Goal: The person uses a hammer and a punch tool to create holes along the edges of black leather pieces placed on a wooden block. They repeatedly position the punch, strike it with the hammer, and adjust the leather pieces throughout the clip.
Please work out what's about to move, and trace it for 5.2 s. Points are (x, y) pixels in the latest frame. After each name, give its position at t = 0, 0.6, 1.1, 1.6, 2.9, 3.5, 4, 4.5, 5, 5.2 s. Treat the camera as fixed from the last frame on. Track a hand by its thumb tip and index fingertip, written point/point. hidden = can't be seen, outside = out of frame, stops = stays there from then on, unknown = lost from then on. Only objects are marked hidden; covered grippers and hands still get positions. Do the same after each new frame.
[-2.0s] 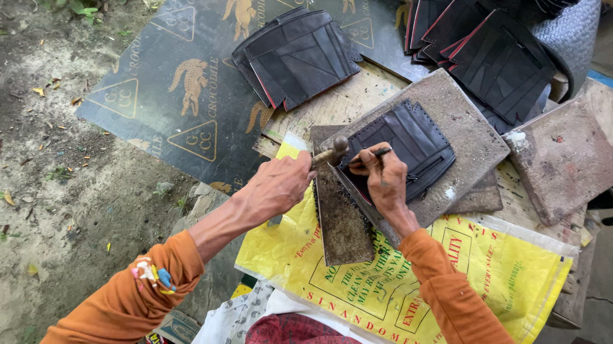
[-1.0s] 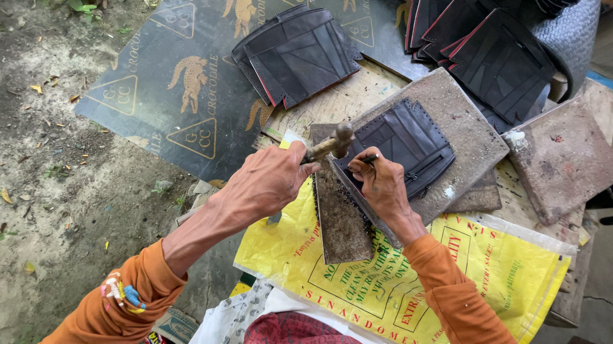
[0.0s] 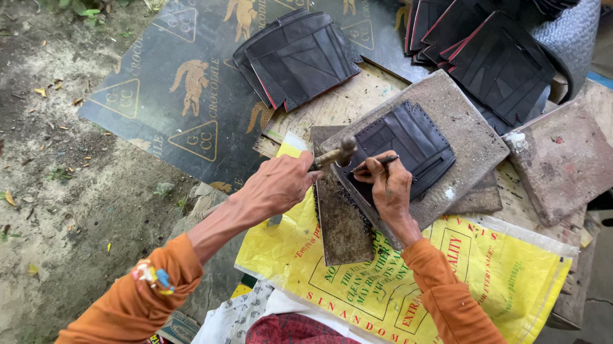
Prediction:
ball-peen hammer: (313, 164) (323, 138) (341, 128) (341, 134) (325, 102) (309, 154) (341, 150) (342, 110) (311, 171) (313, 170)
thin metal hole punch: (376, 163) (380, 164) (382, 164) (383, 165) (370, 162) (366, 162) (364, 161) (364, 162) (380, 161) (381, 162)
left hand: (319, 175)/(298, 172) (323, 148)/(326, 139) (352, 147)/(338, 137) (343, 148)/(343, 134) (339, 112)/(324, 106) (330, 164)/(309, 157) (351, 169)/(330, 160) (363, 136)/(345, 122) (317, 183)/(298, 178) (317, 182)/(301, 175)
right hand: (369, 158)/(367, 163) (378, 158)/(375, 165) (379, 158)/(376, 164) (381, 159)/(378, 164) (361, 161)/(363, 165) (357, 160)/(358, 163) (360, 162)/(356, 162) (362, 167)/(362, 162) (371, 155)/(373, 165) (374, 157)/(373, 164)

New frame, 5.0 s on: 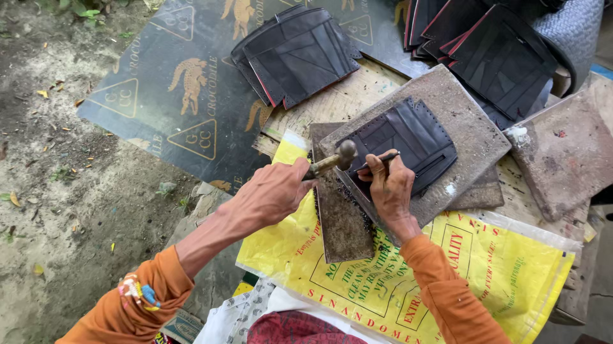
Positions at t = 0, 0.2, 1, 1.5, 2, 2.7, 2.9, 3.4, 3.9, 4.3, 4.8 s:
ball-peen hammer: (309, 171) (311, 170) (316, 167) (316, 164) (331, 169) (316, 170) (315, 171) (320, 159) (365, 144) (310, 162) (353, 145)
thin metal hole punch: (379, 161) (379, 162) (373, 169) (368, 167) (366, 170) (380, 171) (379, 171) (378, 171) (376, 171) stops
left hand: (315, 183)/(297, 178) (315, 182)/(300, 175) (319, 179)/(304, 171) (322, 175)/(306, 170) (339, 178)/(331, 165) (316, 183)/(303, 174) (315, 183)/(303, 175) (327, 171)/(309, 164) (379, 157)/(364, 150) (322, 174)/(302, 170) (371, 162)/(354, 150)
right hand: (369, 155)/(372, 165) (373, 157)/(372, 164) (365, 166)/(363, 169) (360, 164)/(364, 170) (358, 168)/(357, 159) (374, 170)/(371, 174) (371, 169)/(369, 173) (369, 169)/(370, 173) (367, 172)/(369, 168) (367, 171)/(369, 174) (364, 171)/(368, 175)

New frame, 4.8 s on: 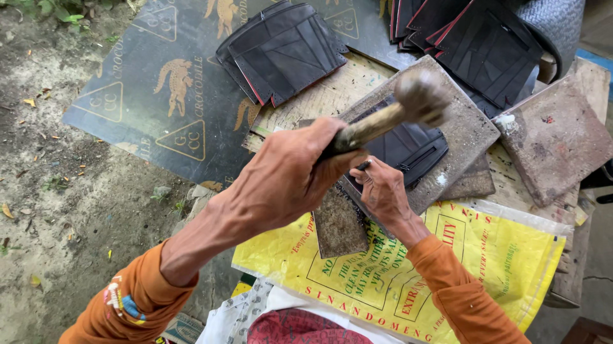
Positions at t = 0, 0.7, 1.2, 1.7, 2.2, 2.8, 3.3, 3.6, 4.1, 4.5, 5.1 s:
ball-peen hammer: (337, 143) (307, 173) (308, 170) (313, 164) (321, 159) (331, 145) (311, 173) (310, 172) (311, 174) (354, 132) (311, 174)
thin metal hole punch: (362, 167) (383, 167) (380, 173) (375, 173) (368, 171) (365, 172) (381, 168) (378, 176) (374, 176) (368, 174) (382, 172)
left hand: (356, 160)/(339, 148) (311, 184)/(295, 179) (313, 182)/(295, 178) (318, 174)/(303, 168) (327, 170)/(311, 166) (353, 158)/(334, 150) (317, 185)/(300, 182) (316, 185)/(299, 181) (317, 184)/(300, 181) (364, 162)/(351, 152) (320, 186)/(303, 184)
right hand: (354, 167)/(359, 172) (376, 162)/(370, 167) (373, 170)/(369, 176) (364, 171)/(363, 173) (356, 172)/(361, 175) (359, 172)/(360, 167) (374, 167)/(372, 174) (369, 175)/(370, 179) (364, 174)/(368, 180) (359, 174)/(361, 172) (371, 170)/(375, 178)

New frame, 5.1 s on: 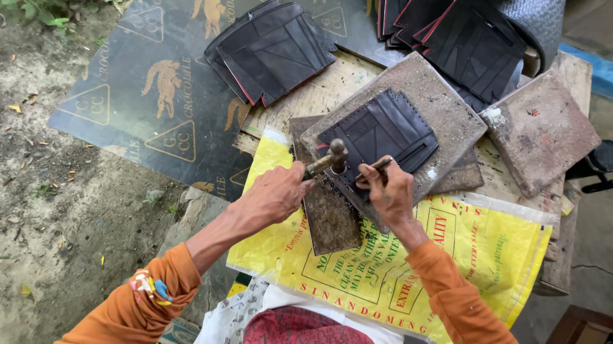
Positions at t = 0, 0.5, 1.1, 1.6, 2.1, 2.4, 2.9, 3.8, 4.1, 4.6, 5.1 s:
ball-peen hammer: (305, 172) (305, 172) (345, 163) (335, 179) (356, 110) (326, 165) (296, 119) (295, 103) (298, 100) (275, 116) (299, 154)
thin metal hole punch: (374, 168) (375, 177) (369, 177) (370, 178) (371, 180) (374, 177) (402, 168) (364, 148) (359, 151) (356, 150) (351, 152)
black patchwork leather panel: (380, 140) (380, 140) (380, 140) (380, 140) (380, 140) (380, 140) (377, 129) (359, 110) (361, 108) (356, 115) (356, 115)
left hand: (313, 183)/(296, 182) (312, 182)/(294, 183) (354, 177)/(334, 174) (349, 188)/(330, 184) (367, 146)/(353, 140) (330, 178)/(316, 175) (314, 124)/(299, 121) (317, 119)/(305, 107) (319, 114)/(306, 103) (299, 121)/(282, 120) (318, 165)/(293, 166)
right hand: (364, 166)/(368, 175) (365, 175)/(366, 179) (363, 176)/(367, 178) (365, 180)/(363, 174) (359, 179)/(366, 181) (362, 178)/(370, 181) (406, 161)/(397, 165) (355, 144)/(352, 151) (347, 151)/(347, 157) (345, 151)/(345, 155) (338, 155)/(341, 158)

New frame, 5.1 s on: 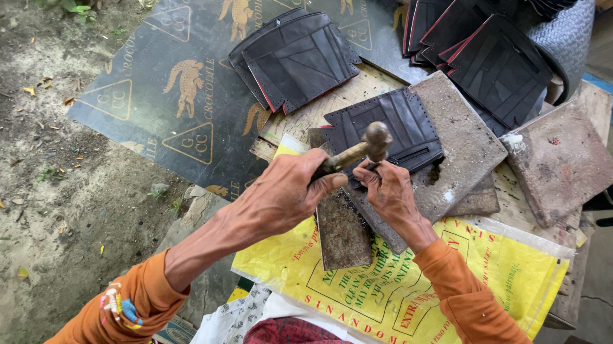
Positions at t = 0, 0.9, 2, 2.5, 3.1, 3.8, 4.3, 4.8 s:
ball-peen hammer: (324, 168) (360, 110) (315, 168) (315, 170) (358, 164) (334, 189) (341, 167) (341, 167)
thin metal hole punch: (371, 167) (367, 169) (374, 171) (368, 176) (368, 173) (374, 175) (432, 189) (466, 148)
black patchwork leather panel: (385, 132) (385, 132) (385, 132) (385, 132) (385, 132) (385, 132) (414, 136) (303, 100)
left hand: (343, 182)/(316, 180) (376, 139)/(358, 138) (316, 178)/(299, 177) (320, 177)/(301, 175) (351, 170)/(337, 165) (310, 195)/(294, 191) (387, 201)/(381, 159) (260, 110)/(256, 88)
right hand: (357, 169)/(360, 172) (357, 168)/(363, 170) (365, 171)/(366, 175) (360, 175)/(365, 177) (361, 174)/(364, 172) (363, 175)/(370, 175) (452, 180)/(438, 179) (461, 147)/(456, 140)

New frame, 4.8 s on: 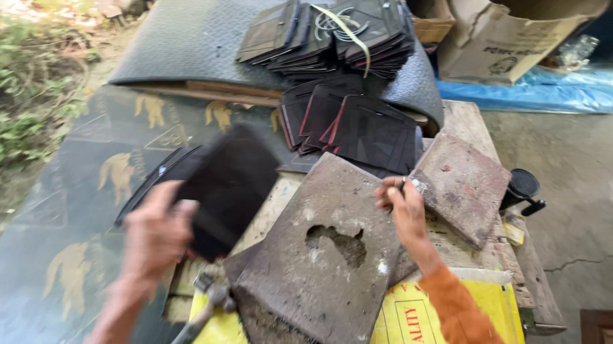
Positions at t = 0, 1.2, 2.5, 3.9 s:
thin metal hole punch: (397, 188) (460, 130) (377, 228) hidden
black patchwork leather panel: (225, 191) (228, 149) stops
black patchwork leather panel: (374, 134) (384, 188) (329, 214) (336, 222)
left hand: (190, 206)/(183, 186) (257, 196)/(251, 179) (309, 266)/(286, 232) (289, 233)/(296, 213)
right hand: (392, 189)/(386, 183) (429, 155)/(434, 136) (355, 228)/(364, 214) (349, 251)/(353, 249)

